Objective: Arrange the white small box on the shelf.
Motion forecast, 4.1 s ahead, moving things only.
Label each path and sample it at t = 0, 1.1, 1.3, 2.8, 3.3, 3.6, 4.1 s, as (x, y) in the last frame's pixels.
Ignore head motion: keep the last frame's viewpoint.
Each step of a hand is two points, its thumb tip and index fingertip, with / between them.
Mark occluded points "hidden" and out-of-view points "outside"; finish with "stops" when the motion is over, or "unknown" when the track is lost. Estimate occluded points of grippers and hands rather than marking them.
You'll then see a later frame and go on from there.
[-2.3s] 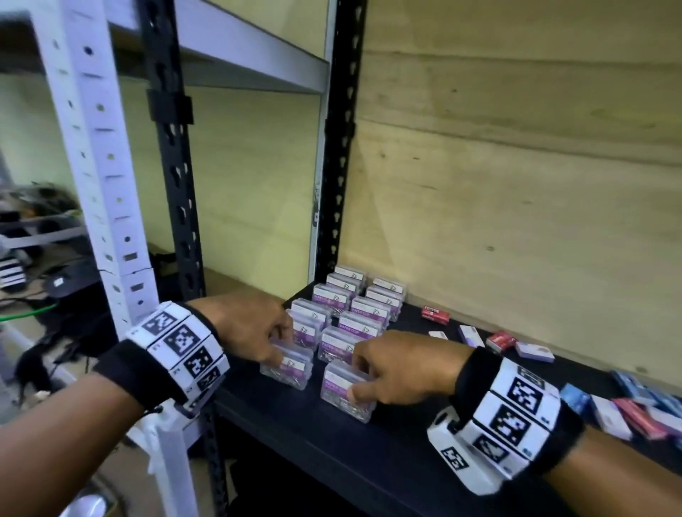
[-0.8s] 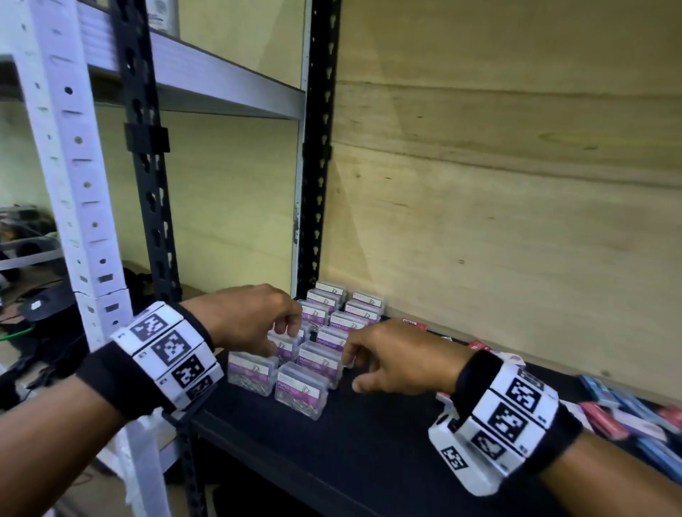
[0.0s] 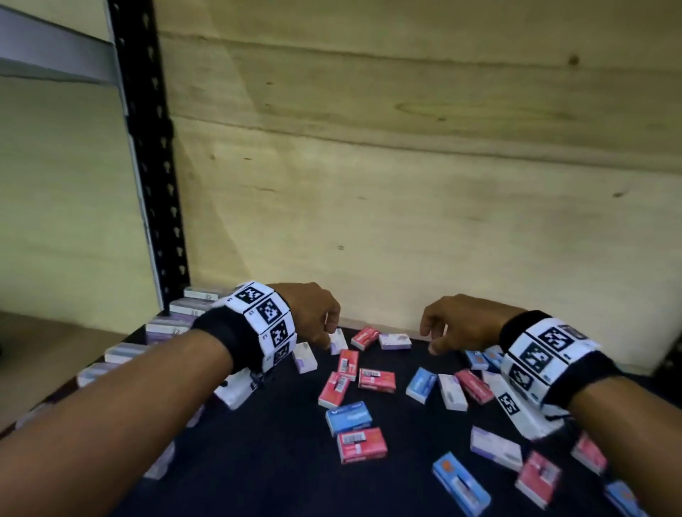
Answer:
small white and purple box: (338, 341) (348, 331) (410, 335) (666, 411) (659, 408) stops
small white and purple box: (394, 341) (416, 340) (490, 340) outside outside stops
left hand: (330, 344)/(330, 331) (346, 340)/(343, 319) (407, 344)/(405, 323) (670, 429)/(646, 385) (606, 394)/(589, 367) (526, 362)/(508, 340) (355, 334)/(348, 316)
right hand: (429, 350)/(424, 334) (428, 349)/(433, 337) (499, 355)/(509, 346) outside outside (638, 385)/(678, 394) (438, 349)/(443, 334)

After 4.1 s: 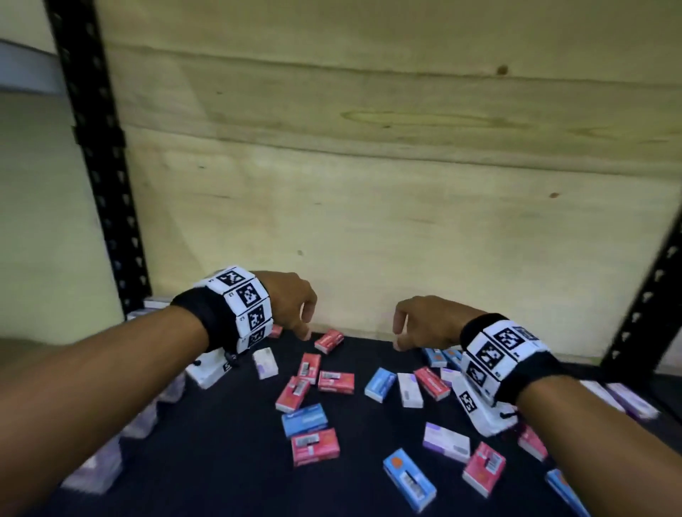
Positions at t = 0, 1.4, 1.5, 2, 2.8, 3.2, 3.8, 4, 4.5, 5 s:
small white and purple box: (265, 364) (398, 364) (441, 376) (641, 459) (657, 498) stops
small white and purple box: (410, 389) (515, 381) (571, 398) outside outside stops
small white and purple box: (447, 441) (447, 441) (447, 441) (447, 441) (447, 441) (447, 441) (437, 432) (480, 410) outside (678, 443)
left hand: (310, 337)/(304, 320) (394, 377)/(397, 347) (442, 388)/(447, 353) (654, 489)/(618, 435) (625, 468)/(599, 418) (420, 394)/(409, 369) (376, 397)/(370, 376) (405, 394)/(399, 374) (469, 392)/(469, 368) (457, 385)/(457, 365)
right hand: (392, 348)/(397, 334) (520, 403)/(507, 368) (583, 422)/(560, 383) outside outside/(643, 407) (517, 391)/(510, 376) (449, 456)/(446, 427) (492, 430)/(488, 402) outside (672, 452)/outside

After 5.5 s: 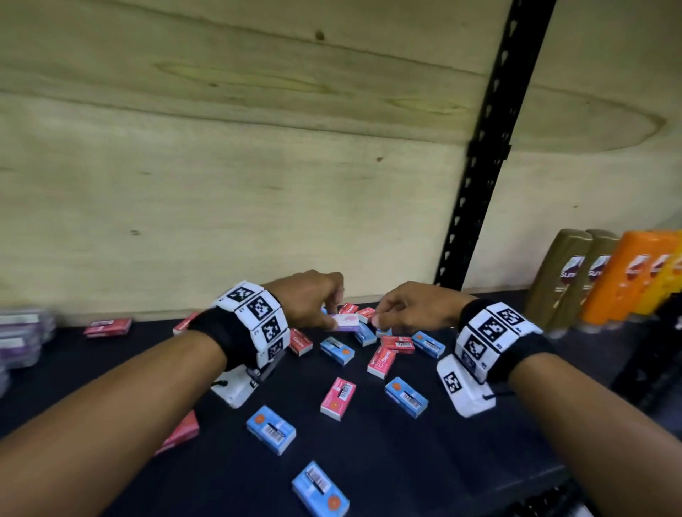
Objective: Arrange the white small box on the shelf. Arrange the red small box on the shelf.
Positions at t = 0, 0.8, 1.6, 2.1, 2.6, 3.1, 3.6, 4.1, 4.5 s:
small white and purple box: (345, 321) (468, 344) (485, 369) hidden hidden hidden hidden hidden hidden
small red staples box: (108, 327) (108, 327) (108, 327) (108, 327) (108, 327) (112, 331) (125, 335) (145, 330) (145, 330)
small red staples box: (185, 323) (185, 323) (185, 323) (185, 323) (185, 323) (186, 326) (207, 327) (209, 316) (195, 317)
left hand: (337, 326)/(336, 304) (325, 351)/(331, 342) (321, 354)/(330, 344) (259, 337)/(266, 322) (102, 311)/(111, 296) (95, 316)/(115, 305) (106, 343)/(125, 314) (121, 319)/(140, 316) (124, 329)/(133, 317)
right hand: (372, 322)/(377, 325) (479, 346)/(488, 343) (503, 382)/(506, 366) (416, 344)/(416, 328) (249, 321)/(245, 309) (200, 321)/(175, 310) (214, 338)/(218, 318) (214, 323)/(220, 309) (199, 318)/(203, 308)

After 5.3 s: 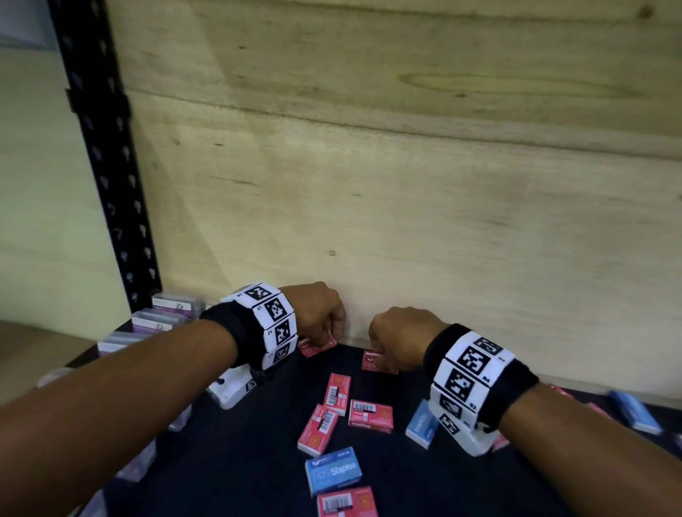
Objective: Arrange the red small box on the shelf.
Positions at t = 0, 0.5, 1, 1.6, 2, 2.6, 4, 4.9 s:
small red staples box: (377, 361) (368, 361) (359, 350) stops
small red staples box: (337, 393) (337, 393) (337, 393) (337, 393) (337, 393) (337, 393) (321, 385) (316, 371)
small red staples box: (371, 416) (371, 416) (371, 416) (371, 416) (371, 416) (371, 416) (371, 412) (378, 381)
left hand: (325, 342)/(337, 337) (307, 351)/(305, 333) (304, 335)/(302, 325) (306, 331)/(303, 322) (306, 331)/(305, 324) (306, 336)/(304, 323) (312, 386)/(317, 373) (303, 371)/(305, 358)
right hand: (380, 362)/(383, 348) (375, 358)/(379, 348) (369, 345)/(374, 335) (372, 345)/(374, 332) (371, 347)/(374, 335) (363, 351)/(373, 334) (390, 441)/(388, 402) (393, 377)/(393, 386)

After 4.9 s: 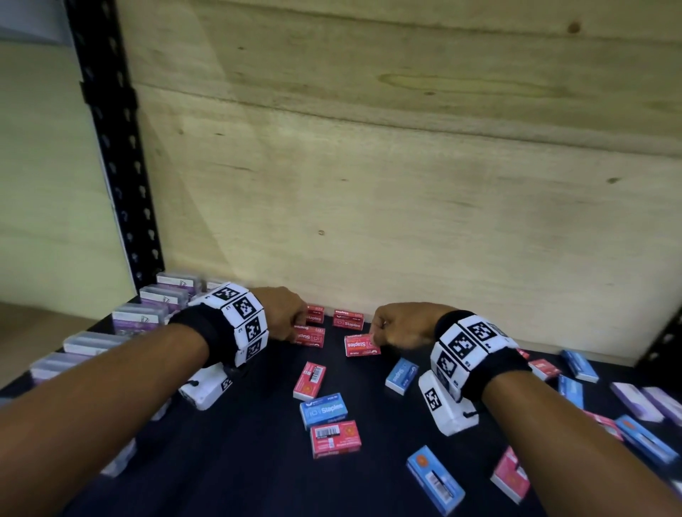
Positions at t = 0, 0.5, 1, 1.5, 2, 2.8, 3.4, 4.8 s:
small red staples box: (308, 336) (291, 335) (300, 339) (298, 341) (295, 331) (307, 326) stops
small red staples box: (362, 344) (379, 340) (358, 343) (360, 349) (355, 342) (346, 333) stops
small red staples box: (309, 381) (309, 381) (309, 381) (309, 381) (309, 381) (309, 381) (309, 381) (292, 370)
left hand: (297, 335)/(298, 325) (290, 324)/(301, 318) (299, 338)/(320, 331) (287, 345)/(280, 327) (283, 323)/(285, 313) (288, 312)/(287, 308) (289, 318)/(290, 306) (288, 373)/(288, 372)
right hand: (375, 338)/(375, 346) (381, 338)/(380, 328) (361, 353)/(365, 344) (370, 361)/(374, 344) (368, 344)/(372, 335) (360, 335)/(371, 328) (355, 341)/(373, 331) (360, 443)/(353, 418)

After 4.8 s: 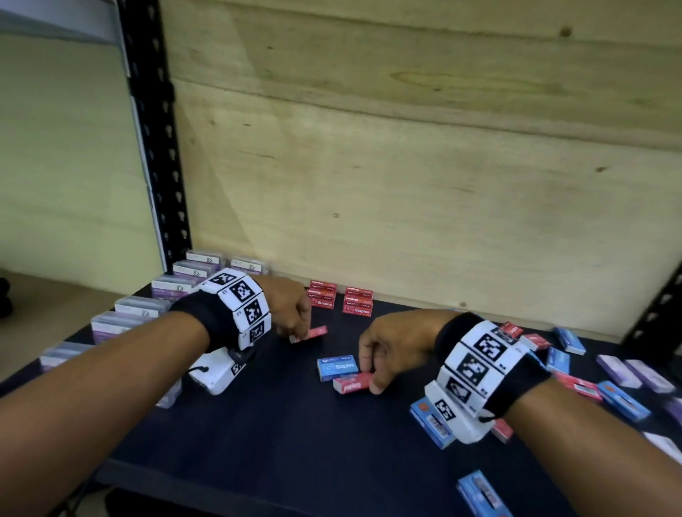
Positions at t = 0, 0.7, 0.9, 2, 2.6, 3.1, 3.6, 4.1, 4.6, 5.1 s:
small red staples box: (310, 334) (307, 332) (306, 323) (316, 312) (319, 308) (330, 310) stops
small red staples box: (353, 383) (371, 358) (372, 332) (353, 320) (352, 316) (358, 317) stops
small red staples box: (502, 430) (502, 430) (502, 430) (502, 430) (502, 430) (502, 430) (502, 430) (509, 415) (505, 406) (485, 380)
left hand: (307, 336)/(306, 336) (305, 333)/(300, 329) (303, 320)/(301, 314) (311, 311)/(310, 299) (315, 310)/(317, 294) (327, 298)/(320, 277) (494, 379)/(470, 365) (529, 449)/(517, 396) (493, 407)/(500, 396) (477, 366)/(484, 371)
right hand: (370, 391)/(364, 373) (380, 352)/(379, 353) (376, 323)/(379, 321) (359, 325)/(360, 316) (360, 319)/(360, 309) (429, 317)/(430, 302) (569, 383)/(558, 367) (572, 412)/(539, 384) (568, 424)/(561, 393) (560, 401)/(560, 385)

